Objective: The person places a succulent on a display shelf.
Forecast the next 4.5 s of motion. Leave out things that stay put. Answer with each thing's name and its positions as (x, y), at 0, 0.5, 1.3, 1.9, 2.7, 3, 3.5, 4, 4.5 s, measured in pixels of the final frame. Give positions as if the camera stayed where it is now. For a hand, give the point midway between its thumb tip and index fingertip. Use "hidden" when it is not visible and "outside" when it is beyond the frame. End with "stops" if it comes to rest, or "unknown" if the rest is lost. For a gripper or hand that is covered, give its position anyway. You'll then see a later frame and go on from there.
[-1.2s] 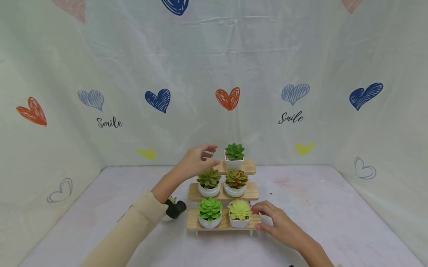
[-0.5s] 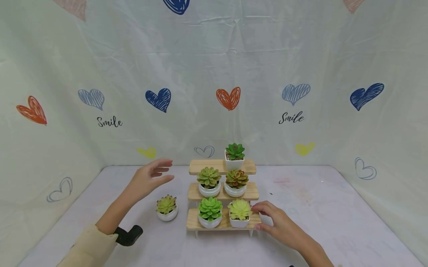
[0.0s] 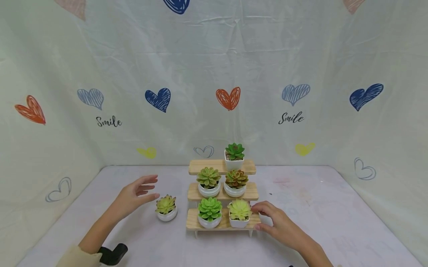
red-tipped light green succulent in round white pot: (167, 208) (167, 208) (167, 208) (166, 208) (165, 204) (164, 194) (171, 173) (190, 154) (206, 155)
left hand: (155, 186) (155, 200) (161, 210) (162, 211) (161, 207) (161, 197) (167, 176) (186, 157) (202, 156)

